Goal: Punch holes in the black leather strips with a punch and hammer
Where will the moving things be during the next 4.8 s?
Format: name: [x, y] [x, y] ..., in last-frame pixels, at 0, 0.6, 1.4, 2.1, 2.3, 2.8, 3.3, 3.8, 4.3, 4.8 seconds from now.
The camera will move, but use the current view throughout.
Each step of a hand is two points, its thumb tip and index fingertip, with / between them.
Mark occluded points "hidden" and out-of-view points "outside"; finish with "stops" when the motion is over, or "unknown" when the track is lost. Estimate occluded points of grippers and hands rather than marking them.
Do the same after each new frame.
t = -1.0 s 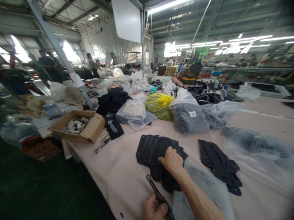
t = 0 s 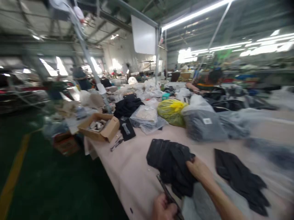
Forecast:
metal hole punch: [168, 196] [170, 195] [171, 192] [224, 198] [227, 203] [232, 210] [235, 216] outside outside outside
black leather strip: [186, 160] [189, 165] [217, 196] outside outside outside outside outside stops
left hand: [181, 206]/[178, 200] [178, 203]/[177, 200] [181, 203]/[177, 198] [237, 215]/[238, 213] [239, 218]/[242, 217] outside outside outside outside outside
right hand: [188, 160]/[191, 163] [193, 169]/[191, 167] [238, 209]/[228, 193] outside outside outside outside outside outside unknown

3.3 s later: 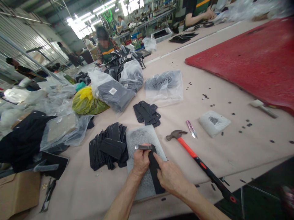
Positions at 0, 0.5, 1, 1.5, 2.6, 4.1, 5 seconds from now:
metal hole punch: [144, 148] [148, 146] [149, 145] [148, 145] [149, 146] [135, 147] [135, 153]
red and black claw hammer: [197, 159] [196, 158] [192, 161] [180, 157] [192, 150] [195, 151] [195, 151]
black leather strip: [156, 169] [157, 171] [157, 171] [157, 171] [157, 171] [144, 143] [143, 142]
left hand: [148, 149]/[151, 146] [149, 149]/[152, 146] [148, 151]/[152, 150] [148, 151]/[151, 150] [148, 150]/[151, 150] [140, 150]/[143, 148] [143, 154]/[145, 152]
right hand: [160, 169]/[154, 153] [199, 159]/[200, 156] [188, 164]/[191, 166] [179, 164]/[189, 168] [189, 151]/[193, 160] [154, 160]/[148, 148] [154, 159]/[148, 147]

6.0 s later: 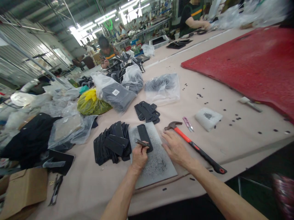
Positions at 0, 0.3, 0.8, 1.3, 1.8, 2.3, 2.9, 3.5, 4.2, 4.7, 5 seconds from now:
metal hole punch: [142, 144] [143, 144] [145, 143] [147, 142] [147, 144] [144, 142] [136, 139] [133, 139] [134, 138] [133, 139] [133, 155]
red and black claw hammer: [191, 143] [191, 142] [182, 138] [199, 117] [187, 136] [183, 142] stops
left hand: [146, 147]/[149, 144] [146, 147]/[149, 144] [146, 148]/[149, 145] [147, 148]/[149, 148] [146, 148]/[149, 148] [146, 147]/[148, 146] [139, 141]/[141, 141] [138, 141]/[140, 141] [138, 142]/[140, 141] [138, 143]/[140, 142] [137, 158]/[139, 155]
right hand: [165, 143]/[162, 135] [193, 146]/[193, 143] [179, 133]/[180, 142] [176, 143]/[179, 147] unknown

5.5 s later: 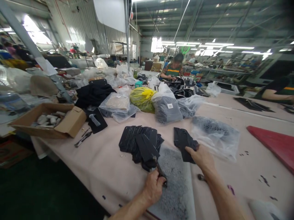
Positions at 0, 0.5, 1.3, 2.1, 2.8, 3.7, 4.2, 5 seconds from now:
metal hole punch: [160, 170] [164, 178] [158, 166] [169, 164] [170, 164] [175, 169] [177, 168] [177, 169]
red and black claw hammer: [202, 178] [202, 178] [202, 178] [202, 178] [202, 178] outside [280, 216] [274, 217]
black leather strip: [147, 149] [145, 149] [170, 195] [171, 194] [171, 194] [172, 198] stops
left hand: [162, 180]/[166, 175] [163, 187]/[167, 184] [164, 174]/[166, 173] [175, 171]/[176, 170] [176, 171]/[178, 171] [174, 173]/[176, 173] stops
right hand: [187, 147]/[192, 148] [143, 154]/[145, 144] [180, 203]/[176, 192] [179, 205]/[176, 189] [178, 205]/[176, 189] outside [244, 212]/outside outside

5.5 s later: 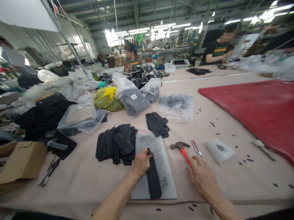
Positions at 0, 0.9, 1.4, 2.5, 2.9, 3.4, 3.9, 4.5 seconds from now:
metal hole punch: [149, 152] [138, 153] [139, 152] [137, 157] [139, 152] [139, 153] [140, 153] [136, 152]
red and black claw hammer: [190, 164] [197, 169] stops
black leather strip: [153, 175] [153, 176] [152, 174] [150, 161] [147, 149] stops
left hand: [149, 155]/[151, 155] [143, 157]/[145, 156] [143, 157]/[145, 157] [143, 161]/[145, 159] [144, 156]/[146, 155] [146, 156]/[148, 155] [147, 156]/[149, 154] [142, 155]/[145, 153]
right hand: [187, 165]/[186, 160] [153, 159]/[151, 158] [182, 184]/[174, 180] [154, 178]/[153, 160] [152, 164]/[152, 152] [153, 163]/[152, 152] [154, 163]/[152, 152] [155, 164]/[153, 155]

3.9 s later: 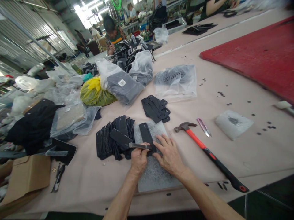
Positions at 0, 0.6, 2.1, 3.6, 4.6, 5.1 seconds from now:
metal hole punch: [139, 146] [134, 146] [146, 146] [151, 144] [145, 143] [133, 144]
red and black claw hammer: [206, 150] [206, 150] [206, 150] [182, 151] [209, 155] [209, 155]
left hand: [146, 148]/[149, 145] [142, 148]/[144, 146] [149, 149]/[151, 146] [149, 149]/[152, 148] [148, 149]/[151, 147] [139, 147]/[141, 146]
right hand: [156, 153]/[153, 142] [157, 154]/[154, 145] [161, 153]/[157, 144] [176, 158]/[188, 166] [161, 152]/[157, 146] [154, 152]/[151, 145]

